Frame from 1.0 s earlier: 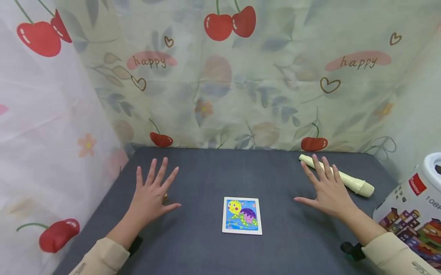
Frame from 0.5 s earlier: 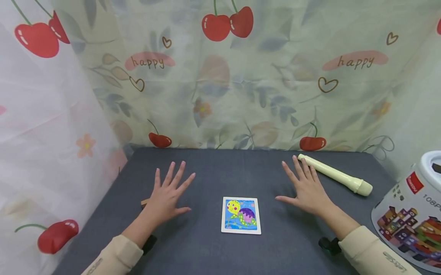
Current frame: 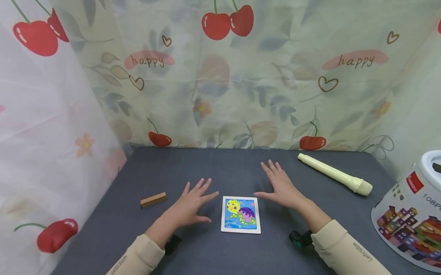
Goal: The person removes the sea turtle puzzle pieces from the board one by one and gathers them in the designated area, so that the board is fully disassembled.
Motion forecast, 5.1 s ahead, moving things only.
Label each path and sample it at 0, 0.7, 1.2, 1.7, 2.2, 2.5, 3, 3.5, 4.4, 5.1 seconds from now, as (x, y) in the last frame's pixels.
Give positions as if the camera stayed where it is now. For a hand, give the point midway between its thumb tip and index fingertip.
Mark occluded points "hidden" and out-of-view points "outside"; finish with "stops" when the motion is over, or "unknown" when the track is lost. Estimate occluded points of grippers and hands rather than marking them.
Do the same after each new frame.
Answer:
blue and yellow corner puzzle piece: (231, 205) (231, 205) (231, 205) (230, 205) (229, 206) (229, 205) (229, 205) (229, 203) (237, 200) (255, 195)
left hand: (215, 205) (232, 220) stops
right hand: (256, 177) (230, 191) (227, 199) (228, 200) (228, 199) (228, 199) (228, 199) (229, 197) (236, 194) (253, 190)

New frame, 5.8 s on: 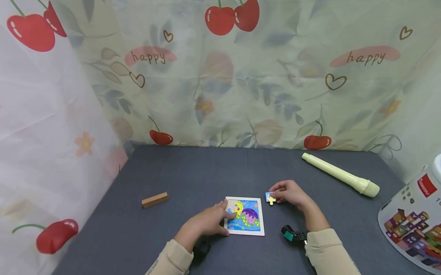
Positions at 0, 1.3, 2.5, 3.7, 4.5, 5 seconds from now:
right hand: (267, 191) (270, 193) (241, 197) stops

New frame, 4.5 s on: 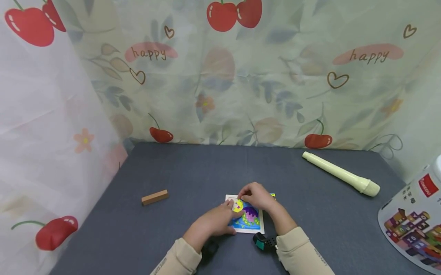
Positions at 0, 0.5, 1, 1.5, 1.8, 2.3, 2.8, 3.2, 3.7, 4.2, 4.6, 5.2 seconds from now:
yellow and blue edge puzzle piece: (243, 203) (243, 203) (242, 202) (241, 201) (243, 201) (249, 201) (267, 198) (280, 196) stops
right hand: (239, 195) (239, 196) (239, 195) (241, 198) (242, 197) (248, 194) (265, 192) (278, 190) (281, 191) stops

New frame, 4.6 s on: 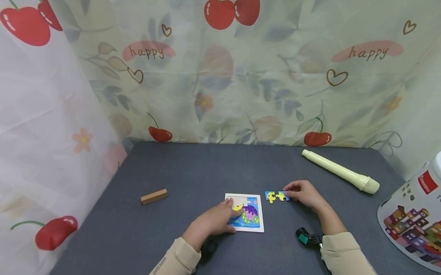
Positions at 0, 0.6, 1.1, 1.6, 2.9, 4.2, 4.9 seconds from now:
right hand: (281, 190) (282, 190) (282, 189) (281, 188) (268, 187) (248, 197) (250, 195)

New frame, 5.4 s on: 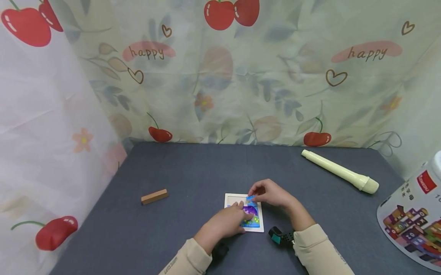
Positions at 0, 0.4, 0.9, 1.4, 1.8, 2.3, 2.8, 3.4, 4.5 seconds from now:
blue corner puzzle piece: (252, 201) (255, 199) (274, 194) (292, 192) (299, 193) (299, 196) stops
right hand: (250, 196) (253, 194) (272, 189) (289, 187) (295, 187) (295, 190) stops

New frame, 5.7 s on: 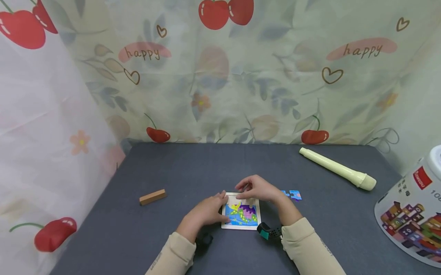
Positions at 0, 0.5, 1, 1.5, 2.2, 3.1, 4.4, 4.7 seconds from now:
mostly blue edge puzzle piece: (230, 211) (230, 211) (231, 210) (231, 208) (247, 205) (270, 205) stops
right hand: (236, 191) (229, 204) (230, 204) (232, 205) (246, 200) (270, 199) stops

